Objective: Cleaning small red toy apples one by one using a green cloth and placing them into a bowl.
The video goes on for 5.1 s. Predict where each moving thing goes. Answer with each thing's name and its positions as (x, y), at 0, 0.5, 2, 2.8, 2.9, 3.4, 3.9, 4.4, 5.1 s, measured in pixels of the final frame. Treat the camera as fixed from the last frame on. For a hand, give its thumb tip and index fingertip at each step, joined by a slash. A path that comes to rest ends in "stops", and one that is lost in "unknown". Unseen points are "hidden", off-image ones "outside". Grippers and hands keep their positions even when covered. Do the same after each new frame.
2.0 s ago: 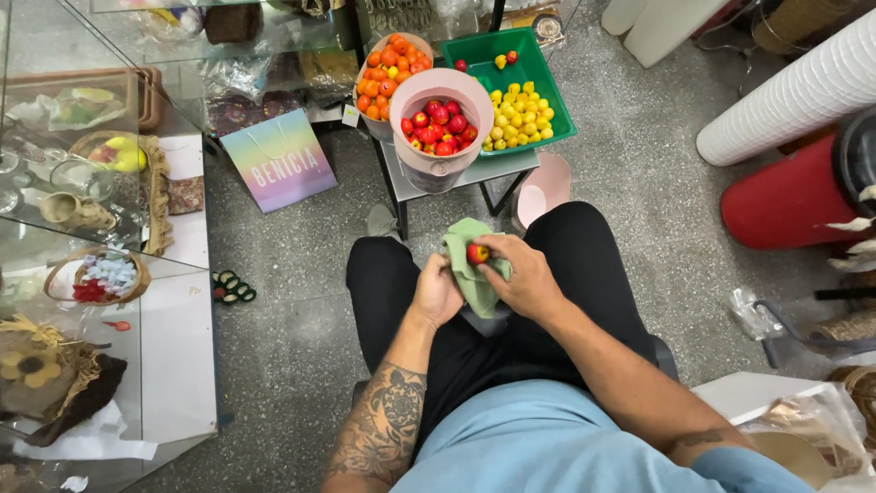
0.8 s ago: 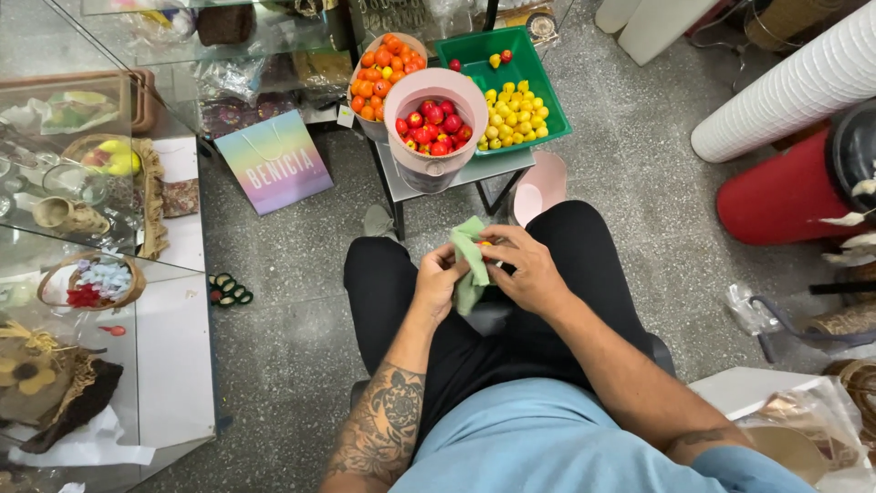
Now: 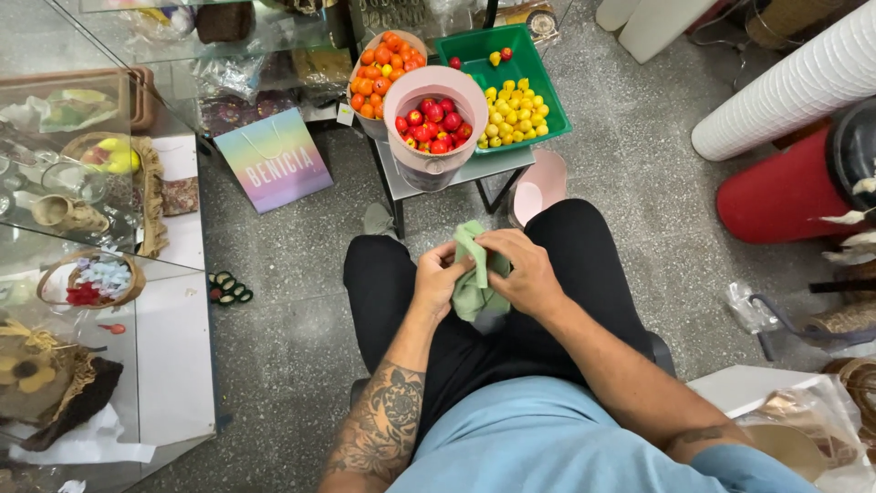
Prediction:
green cloth: (475, 274) (475, 271) (485, 273) (480, 267) (479, 269) (483, 269) (500, 264) (488, 266) (479, 268)
left hand: (484, 256)/(477, 244) (482, 257)/(475, 244) (496, 253)/(491, 242) (484, 254)/(483, 244) (489, 255)/(485, 241) (491, 256)/(487, 241) (502, 249)/(494, 232) (493, 253)/(487, 233) (491, 260)/(479, 241)
right hand: (487, 261)/(475, 243) (490, 263)/(480, 238) (496, 256)/(494, 248) (494, 262)/(485, 243) (494, 262)/(487, 244) (498, 262)/(485, 243) (505, 267)/(496, 241) (486, 254)/(485, 239) (482, 263)/(474, 245)

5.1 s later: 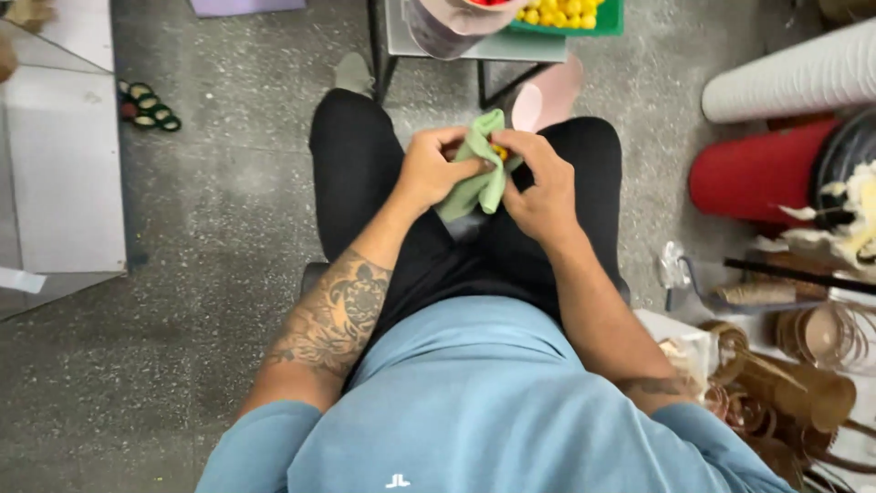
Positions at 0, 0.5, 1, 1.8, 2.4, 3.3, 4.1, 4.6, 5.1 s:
green cloth: (478, 167) (477, 171) (472, 176) (461, 179) (459, 180) (460, 179) (441, 150) (443, 159) (471, 162)
small red toy apple: (498, 152) (497, 154) (499, 162) (491, 155) (487, 159) (489, 155) outside hidden hidden
left hand: (496, 162)/(486, 135) (496, 166)/(486, 140) (492, 167)/(487, 142) (481, 169)/(477, 137) (483, 171)/(478, 134) (484, 164)/(482, 135) (430, 115)/(435, 112) (447, 118)/(453, 120) (497, 137)/(495, 133)
right hand: (491, 164)/(493, 138) (494, 164)/(501, 134) (495, 176)/(499, 144) (490, 175)/(493, 142) (482, 178)/(489, 144) (485, 174)/(494, 139) (525, 5)/outside (575, 144)/(614, 129) (599, 171)/(639, 163)

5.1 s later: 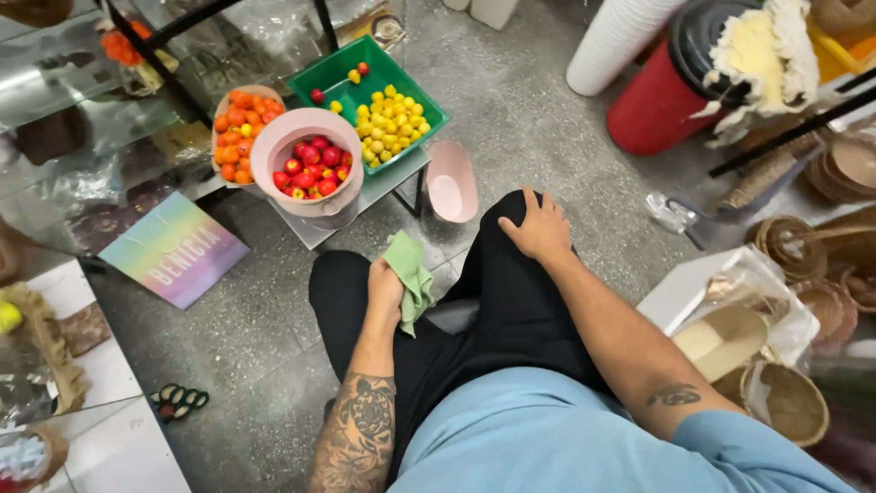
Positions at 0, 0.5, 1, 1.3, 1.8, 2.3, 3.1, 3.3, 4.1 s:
green cloth: (409, 278) (453, 262) (476, 260) (487, 260) (504, 265) (492, 266) (443, 283) (434, 291) (411, 316)
left hand: (412, 249)/(412, 246) (461, 238)/(459, 239) (487, 236)/(484, 235) (502, 239)/(500, 238) (521, 243)/(518, 244) (505, 246)/(494, 248) (448, 261)/(435, 268) (436, 265)/(423, 277) (403, 291)/(393, 303)
right hand: (500, 218)/(527, 190) (541, 226)/(572, 207) (565, 238)/(597, 226) (576, 245)/(610, 236) (597, 258)/(631, 254) (568, 238)/(599, 230) (490, 224)/(514, 201) (475, 227)/(497, 199) (435, 239)/(448, 200)

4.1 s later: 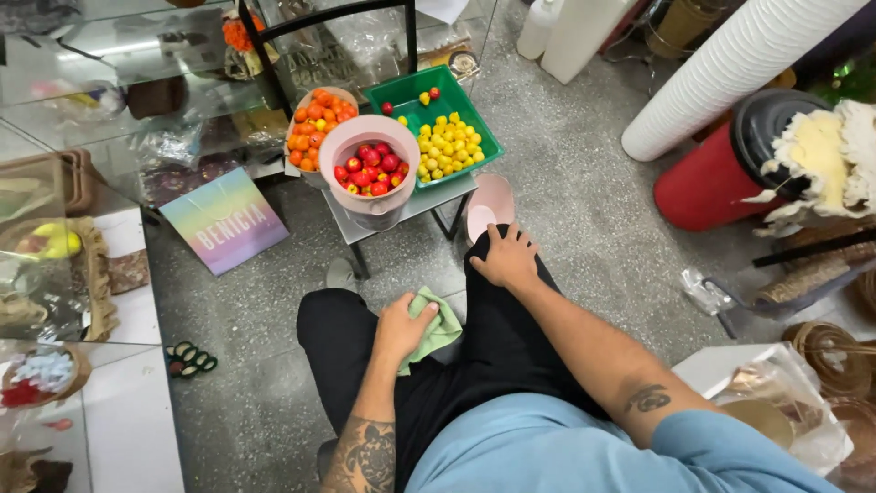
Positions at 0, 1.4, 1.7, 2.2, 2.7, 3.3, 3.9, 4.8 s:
green cloth: (434, 326) (445, 330) (445, 331) (446, 324) (431, 314) (436, 315) (447, 329) (466, 322)
left hand: (432, 300)/(419, 310) (452, 308)/(433, 309) (463, 331)/(434, 306) (464, 337)/(441, 301) (436, 324)/(419, 293) (436, 297)/(439, 297) (446, 315)/(442, 300) (467, 326)/(471, 299)
right hand: (472, 258)/(493, 225) (468, 277)/(483, 234) (486, 266)/(503, 226) (495, 263)/(515, 224) (485, 258)/(506, 223) (442, 324)/(432, 272) (465, 292)/(455, 288) (478, 294)/(473, 271)

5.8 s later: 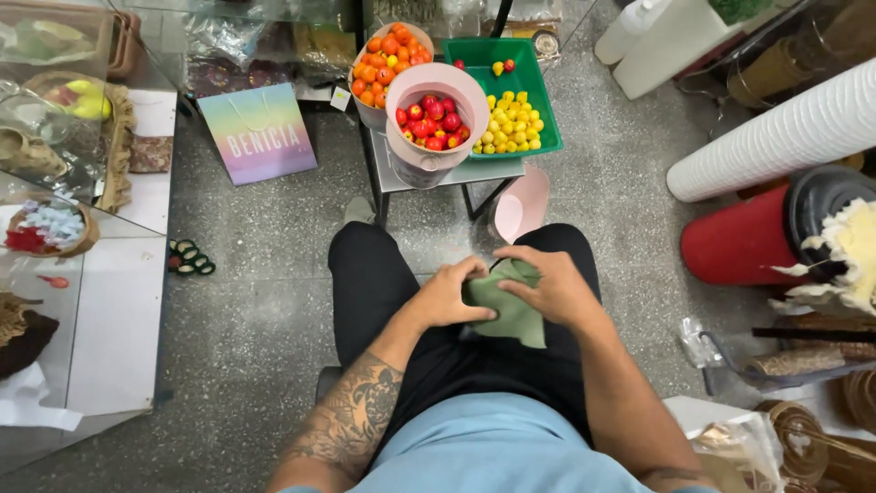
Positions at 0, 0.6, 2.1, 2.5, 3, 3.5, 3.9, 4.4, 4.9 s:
green cloth: (508, 301) (590, 272) (521, 303) (543, 280) (536, 257) (541, 260) (550, 271) (570, 278) (579, 266)
left hand: (490, 316)/(484, 281) (477, 299)/(471, 292) (409, 301)/(403, 275) (415, 297)/(398, 273) (399, 277)/(377, 244) (390, 278)/(379, 263) (395, 286)/(401, 265) (403, 287)/(409, 275) (400, 273)/(402, 276)
right hand: (500, 282)/(495, 251) (684, 254)/(689, 240) (668, 244)/(661, 233) (672, 250)/(659, 234) (656, 253)/(666, 237) (653, 231)/(671, 228) (668, 217)/(691, 220) (692, 223)/(715, 228) (703, 217)/(722, 229)

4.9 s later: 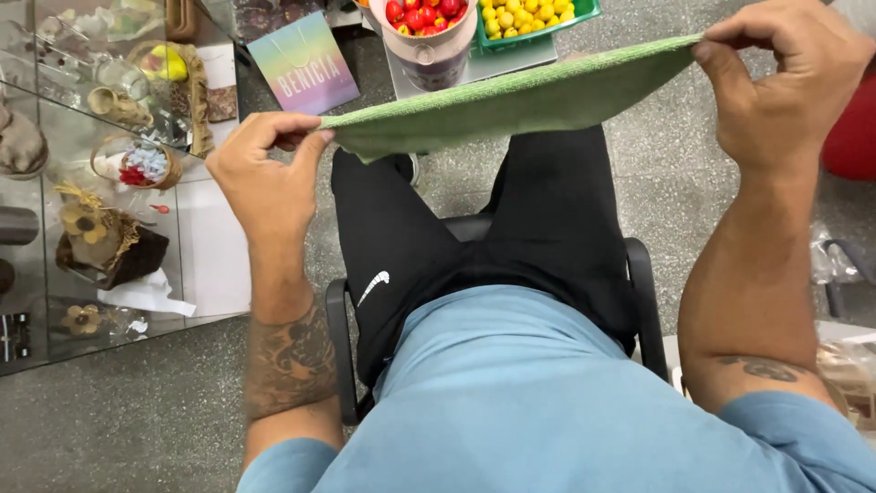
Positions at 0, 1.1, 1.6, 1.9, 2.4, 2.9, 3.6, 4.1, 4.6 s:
green cloth: (513, 101) (474, 185) (447, 109) (459, 154) (473, 131) (457, 137) (471, 183) (476, 182) (464, 166)
left hand: (327, 124)/(320, 122) (478, 133)/(473, 117) (469, 138)/(463, 111) (462, 143)/(464, 107) (435, 123)/(438, 97) (421, 119)/(422, 96) (437, 154)/(457, 164) (449, 168)/(453, 175) (432, 161)/(421, 145)
right hand: (689, 22)/(712, 31) (486, 144)/(485, 126) (465, 133)/(461, 119) (460, 141)/(469, 121) (509, 147)/(498, 116) (507, 158)/(507, 150) (482, 174)/(484, 160) (499, 162)/(498, 149) (526, 148)/(526, 135)

